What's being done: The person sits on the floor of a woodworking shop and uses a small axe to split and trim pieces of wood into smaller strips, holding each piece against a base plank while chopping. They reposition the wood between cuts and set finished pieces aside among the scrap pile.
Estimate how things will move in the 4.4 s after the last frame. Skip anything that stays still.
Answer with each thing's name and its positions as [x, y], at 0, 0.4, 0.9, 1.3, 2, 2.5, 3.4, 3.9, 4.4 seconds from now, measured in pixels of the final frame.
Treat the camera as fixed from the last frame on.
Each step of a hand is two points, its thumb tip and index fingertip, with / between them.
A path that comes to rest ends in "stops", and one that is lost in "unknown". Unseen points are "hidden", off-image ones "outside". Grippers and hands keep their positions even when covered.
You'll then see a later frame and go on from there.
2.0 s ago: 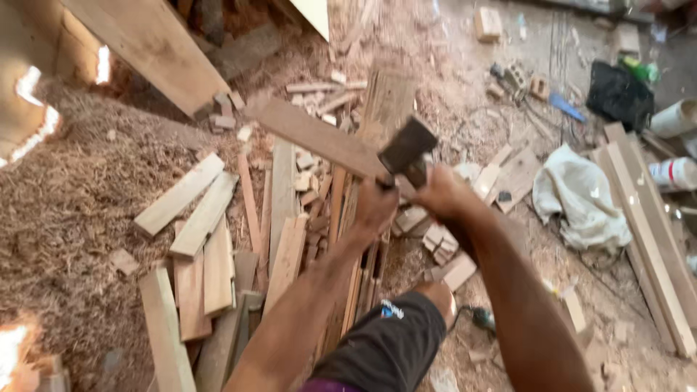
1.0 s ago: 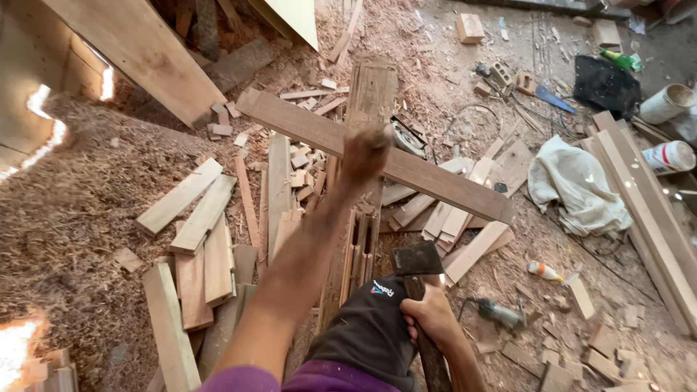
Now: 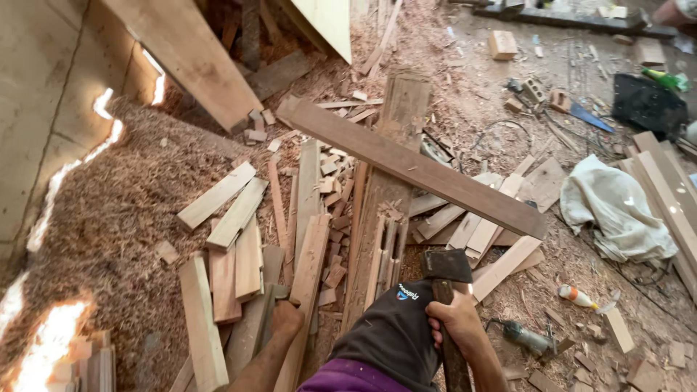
light wooden plank with tenon ends: [306, 283] [306, 283] [307, 284] [284, 207] [217, 239] [541, 371] [358, 256] [369, 237] [387, 226]
chisel: [292, 306] [289, 312] [285, 320] [281, 326] stops
left hand: [306, 300]/[295, 295] [360, 168]/[347, 172] [324, 276]/[289, 258] [278, 230]/[276, 224] [193, 176]/[210, 136] [402, 234]/[437, 217] [492, 222]/[448, 157] [493, 226]/[454, 163] [508, 230]/[459, 143]
right hand: [427, 308]/[433, 310] [424, 307]/[431, 308] [426, 309]/[435, 313] [428, 306]/[436, 310] [431, 305]/[438, 306] outside/[694, 316] outside unknown

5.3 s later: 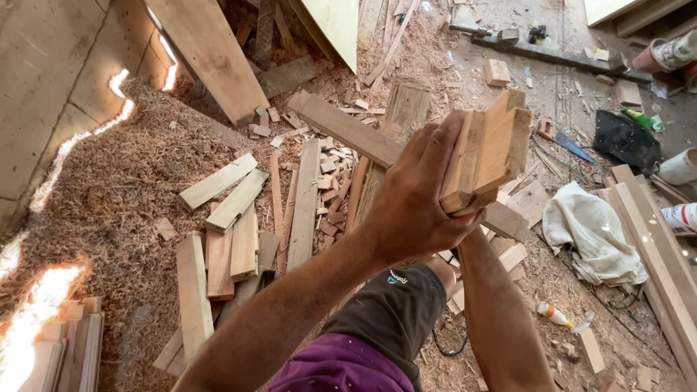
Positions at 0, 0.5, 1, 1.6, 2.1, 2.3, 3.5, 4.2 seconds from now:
small axe with dark wooden handle: hidden hidden [430, 267] [431, 260] [438, 264] [441, 264] [566, 88] outside
light wooden plank with tenon ends: [476, 158] [469, 159] [368, 160] [383, 78] [247, 168] [243, 162] [395, 141] [401, 136]
left hand: [488, 203]/[459, 111] [470, 206]/[447, 122] [386, 232]/[377, 239] [417, 169]/[402, 146] [316, 186]/[358, 172] [313, 194]/[354, 187] [381, 195]/[412, 186] [377, 200]/[405, 186]
right hand: [481, 171]/[453, 148] [417, 193]/[418, 193] [412, 276]/[417, 279] [412, 265]/[415, 273] [418, 265]/[420, 270] [421, 267]/[423, 269] [687, 152]/[659, 87] [677, 115]/outside

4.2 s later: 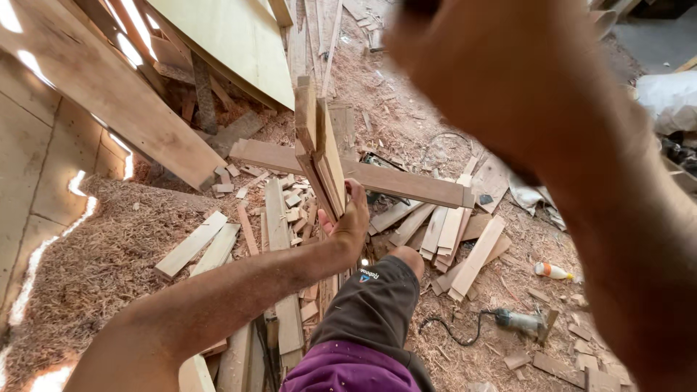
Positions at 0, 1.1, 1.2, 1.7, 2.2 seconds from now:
small axe with dark wooden handle: [416, 11] [343, 51] [343, 73] [346, 49] [408, 148]
light wooden plank with tenon ends: [321, 150] [323, 142] [326, 156] [319, 153] [288, 190]
left hand: [319, 210]/[341, 191] [343, 175]/[303, 128] [345, 177]/[308, 129] [342, 184]/[333, 167] [337, 216]/[338, 227]
right hand: [416, 67]/[408, 15] [389, 116]/[401, 74] [399, 120]/[405, 75] [386, 85]/[381, 38] [413, 195]/[411, 170]

